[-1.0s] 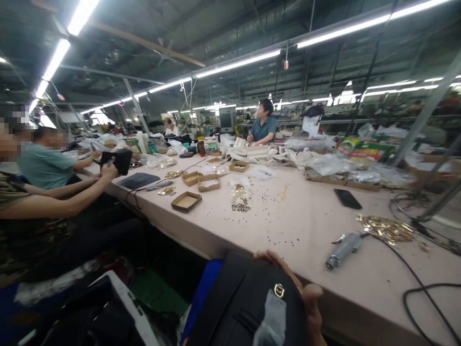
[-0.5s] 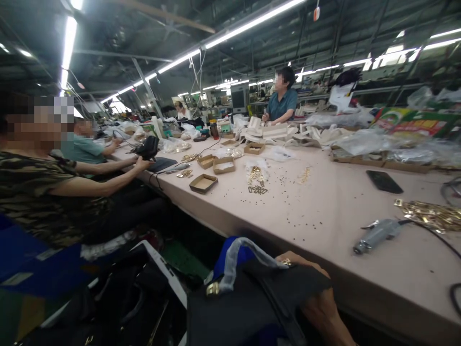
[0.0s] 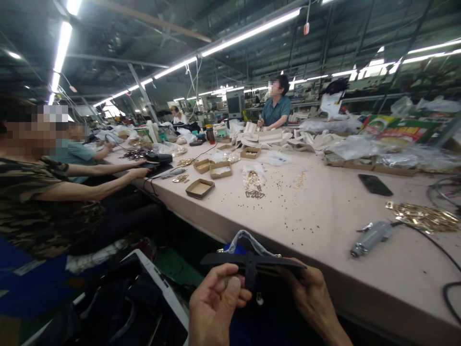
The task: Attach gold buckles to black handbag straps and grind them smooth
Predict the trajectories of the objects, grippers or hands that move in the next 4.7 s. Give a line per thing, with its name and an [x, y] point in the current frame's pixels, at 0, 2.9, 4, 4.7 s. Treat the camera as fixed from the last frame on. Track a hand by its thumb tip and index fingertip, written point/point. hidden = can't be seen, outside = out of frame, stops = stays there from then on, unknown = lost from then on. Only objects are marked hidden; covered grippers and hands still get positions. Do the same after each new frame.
black handbag with plastic-wrapped handle: [252, 298] [280, 281] [253, 308] [256, 317]
gold rectangular buckle: hidden [372, 250] [259, 278] [258, 302]
left hand: [238, 277]/[236, 271] [277, 258]/[271, 268] [262, 277]/[267, 284] [257, 279]/[258, 300]
right hand: [281, 266]/[276, 263] [384, 249]/[377, 248] [261, 272]/[262, 279] [257, 282]/[263, 304]

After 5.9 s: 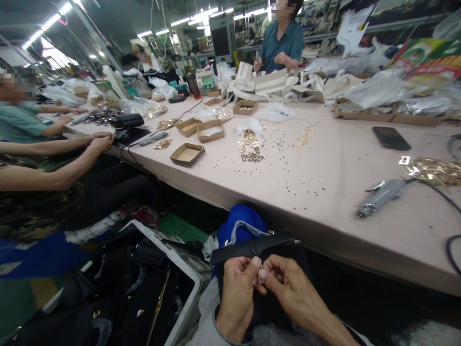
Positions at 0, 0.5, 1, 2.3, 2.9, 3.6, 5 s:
black handbag with plastic-wrapped handle: [261, 286] [263, 282] [252, 286] [249, 288] [254, 297] [256, 292] [264, 279]
gold rectangular buckle: [260, 273] [259, 272] [257, 275] [253, 272] [250, 256] [248, 248] [249, 239]
left hand: [263, 257]/[261, 269] [262, 259]/[258, 271] [258, 264]/[251, 268] [249, 264]/[252, 273] [246, 257]/[256, 265] [250, 250]/[255, 259] [249, 231]/[249, 240]
right hand: [258, 271]/[262, 288] [257, 273]/[261, 290] [255, 275]/[262, 293] [253, 274]/[258, 299] [254, 256]/[255, 262] [251, 247]/[252, 258] [278, 246]/[279, 238]

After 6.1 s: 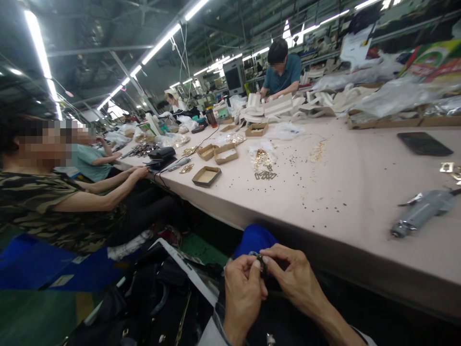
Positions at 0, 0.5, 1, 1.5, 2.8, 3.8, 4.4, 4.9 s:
black handbag with plastic-wrapped handle: [270, 315] [268, 311] [268, 311] [271, 325] [270, 326] [269, 322] [267, 320] [264, 314]
gold rectangular buckle: [261, 261] [259, 260] [259, 260] [259, 268] [259, 270] [259, 270] [257, 273] [256, 273]
left hand: [260, 258]/[265, 266] [259, 256]/[262, 269] [259, 256]/[261, 266] [261, 266]/[258, 262] [262, 267]/[260, 266] [259, 268]/[259, 264] [257, 271]/[257, 267] [254, 271]/[258, 271]
right hand: [264, 256]/[260, 262] [261, 259]/[258, 263] [261, 258]/[257, 257] [264, 262]/[262, 266] [260, 269]/[261, 270] [262, 269]/[262, 271] [261, 273]/[262, 278] [259, 272]/[259, 276]

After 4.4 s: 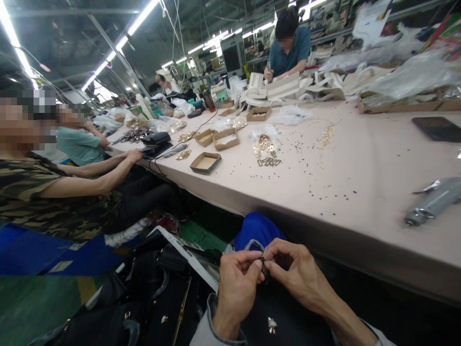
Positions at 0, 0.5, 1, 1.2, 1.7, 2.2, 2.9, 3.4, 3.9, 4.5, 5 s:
black handbag with plastic-wrapped handle: [274, 310] [271, 304] [272, 313] [273, 314] [277, 320] [277, 322] [275, 322] [272, 319] [269, 314] [269, 313] [271, 317]
left hand: [263, 260]/[262, 256] [259, 260]/[263, 260] [256, 258]/[256, 254] [256, 256]/[256, 250] [259, 265]/[261, 251] [262, 266]/[262, 260] [259, 258]/[265, 271] [261, 259]/[264, 272] [259, 257]/[262, 273] [260, 260]/[261, 271] [263, 265]/[261, 277]
right hand: [267, 263]/[268, 267] [265, 261]/[264, 265] [265, 273]/[259, 262] [266, 272]/[259, 263] [268, 269]/[263, 265] [268, 267]/[264, 271] [265, 261]/[267, 276] [266, 260]/[269, 277] [263, 257]/[267, 273] [262, 259]/[270, 271] [264, 262]/[270, 274]

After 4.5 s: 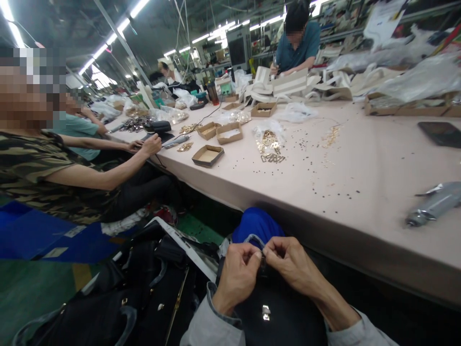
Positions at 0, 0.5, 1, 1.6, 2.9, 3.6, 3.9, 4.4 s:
black handbag with plastic-wrapped handle: [269, 303] [272, 307] [275, 309] [277, 307] [274, 308] [272, 302] [271, 304] [272, 313]
left hand: [262, 252]/[262, 263] [264, 257]/[263, 268] [268, 259]/[266, 265] [268, 254]/[267, 260] [266, 264]/[261, 252] [264, 259]/[264, 253] [263, 261]/[262, 254] [260, 267]/[263, 257]
right hand: [264, 252]/[271, 263] [266, 254]/[271, 266] [270, 257]/[274, 267] [270, 258]/[276, 270] [270, 262]/[274, 271] [270, 261]/[275, 266] [270, 263]/[274, 267] [269, 267]/[273, 270]

